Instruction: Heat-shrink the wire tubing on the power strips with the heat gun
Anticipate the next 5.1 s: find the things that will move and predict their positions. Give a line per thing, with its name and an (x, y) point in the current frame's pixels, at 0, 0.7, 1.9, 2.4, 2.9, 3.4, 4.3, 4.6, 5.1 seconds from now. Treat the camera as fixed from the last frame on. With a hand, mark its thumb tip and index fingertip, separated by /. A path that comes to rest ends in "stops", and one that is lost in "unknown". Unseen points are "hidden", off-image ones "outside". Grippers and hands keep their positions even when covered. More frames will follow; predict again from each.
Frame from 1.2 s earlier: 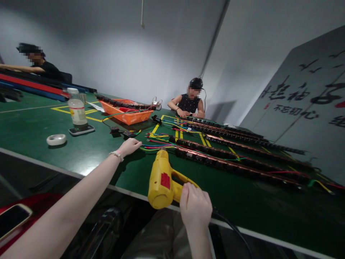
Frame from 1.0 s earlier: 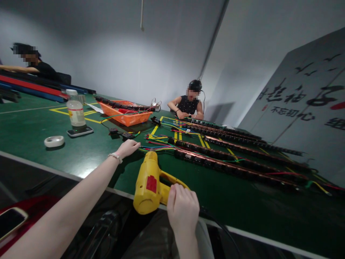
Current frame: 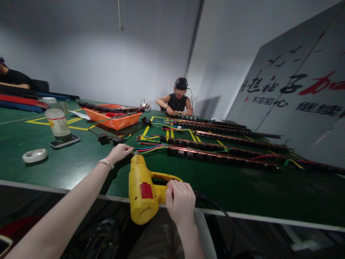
yellow heat gun: (146, 190) (168, 177) (168, 177) (155, 181) (133, 187) (136, 186) (166, 176) (166, 176) (151, 181)
left hand: (135, 149)/(131, 155) (135, 148)/(130, 156) (133, 146)/(129, 153) (134, 146)/(130, 153) (134, 146)/(133, 151) (134, 147)/(133, 152) (136, 149)/(132, 154) (136, 149)/(135, 151) (135, 146)/(134, 149)
right hand: (172, 184)/(168, 190) (187, 177)/(187, 184) (173, 191)/(184, 180) (158, 198)/(172, 185) (138, 206)/(152, 187) (152, 200)/(154, 182) (181, 190)/(183, 179) (180, 190)/(183, 179) (164, 196)/(168, 185)

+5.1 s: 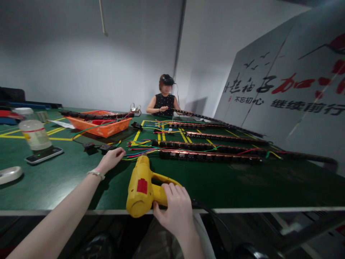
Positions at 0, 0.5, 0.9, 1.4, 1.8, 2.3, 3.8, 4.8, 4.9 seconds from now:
yellow heat gun: (143, 188) (122, 196) (140, 193) (161, 181) (161, 183) (160, 181) (145, 181) (152, 180) (150, 181)
left hand: (126, 153)/(124, 156) (125, 151)/(124, 156) (125, 151)/(123, 157) (126, 153)/(124, 159) (128, 157)/(128, 158) (128, 154)/(128, 156) (135, 152)/(133, 153) (132, 150)/(131, 157) (131, 150)/(130, 157)
right hand: (157, 202)/(161, 190) (139, 211)/(144, 194) (158, 204)/(159, 189) (176, 193)/(178, 182) (178, 193)/(176, 180) (155, 210)/(166, 166) (140, 207)/(150, 168) (144, 203)/(160, 167) (142, 204)/(157, 167)

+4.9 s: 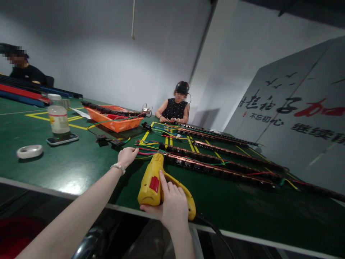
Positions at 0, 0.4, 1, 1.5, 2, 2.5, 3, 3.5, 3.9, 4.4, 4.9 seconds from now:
yellow heat gun: (154, 184) (136, 186) (137, 188) (150, 186) (161, 184) (142, 185) (133, 187) (142, 185) (156, 182) (162, 186) (161, 185)
right hand: (142, 206)/(163, 171) (119, 219)/(146, 172) (120, 223)/(146, 174) (138, 214)/(158, 174) (152, 207)/(170, 174) (128, 215)/(153, 175) (114, 223)/(143, 175) (131, 211)/(152, 175) (144, 203)/(165, 173) (166, 207)/(177, 181) (171, 200)/(178, 198)

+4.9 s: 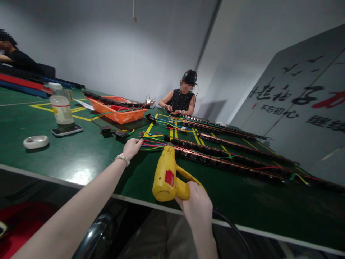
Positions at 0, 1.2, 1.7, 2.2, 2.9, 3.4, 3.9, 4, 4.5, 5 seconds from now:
yellow heat gun: (168, 177) (147, 174) (145, 174) (142, 172) (150, 178) (169, 177) (153, 181) (145, 183) (146, 182) (165, 178)
right hand: (178, 192)/(185, 190) (164, 189)/(162, 178) (157, 191)/(160, 178) (126, 196)/(150, 176) (141, 205)/(159, 182) (159, 198)/(176, 183) (140, 211)/(161, 185) (132, 215)/(154, 186) (133, 214)/(155, 186) (155, 201)/(172, 180)

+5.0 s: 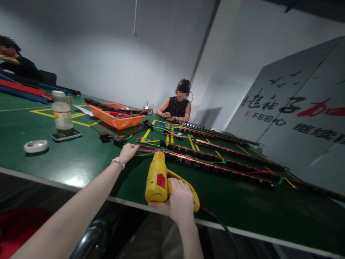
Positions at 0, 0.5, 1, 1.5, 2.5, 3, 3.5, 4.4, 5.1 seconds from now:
yellow heat gun: (160, 181) (158, 181) (133, 184) (140, 184) (160, 180) (137, 182) (138, 183) (157, 178) (149, 178)
right hand: (149, 203)/(166, 183) (144, 202)/(164, 186) (113, 214)/(141, 189) (124, 212)/(148, 187) (150, 201)/(167, 183) (120, 210)/(146, 188) (121, 213)/(146, 187) (148, 195)/(164, 180) (136, 198)/(156, 182)

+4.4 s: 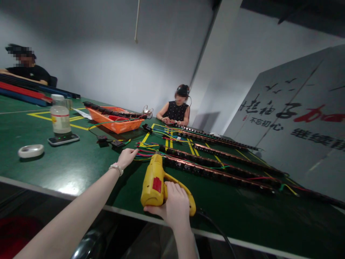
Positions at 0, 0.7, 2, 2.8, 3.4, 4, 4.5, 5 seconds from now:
yellow heat gun: (156, 184) (148, 184) (155, 179) (142, 183) (136, 185) (156, 181) (142, 187) (129, 191)
right hand: (147, 203)/(163, 187) (134, 206)/(155, 189) (144, 200)/(163, 182) (129, 209)/(150, 188) (120, 217)/(145, 190) (145, 203)/(164, 187) (126, 214)/(150, 194) (110, 227)/(138, 198)

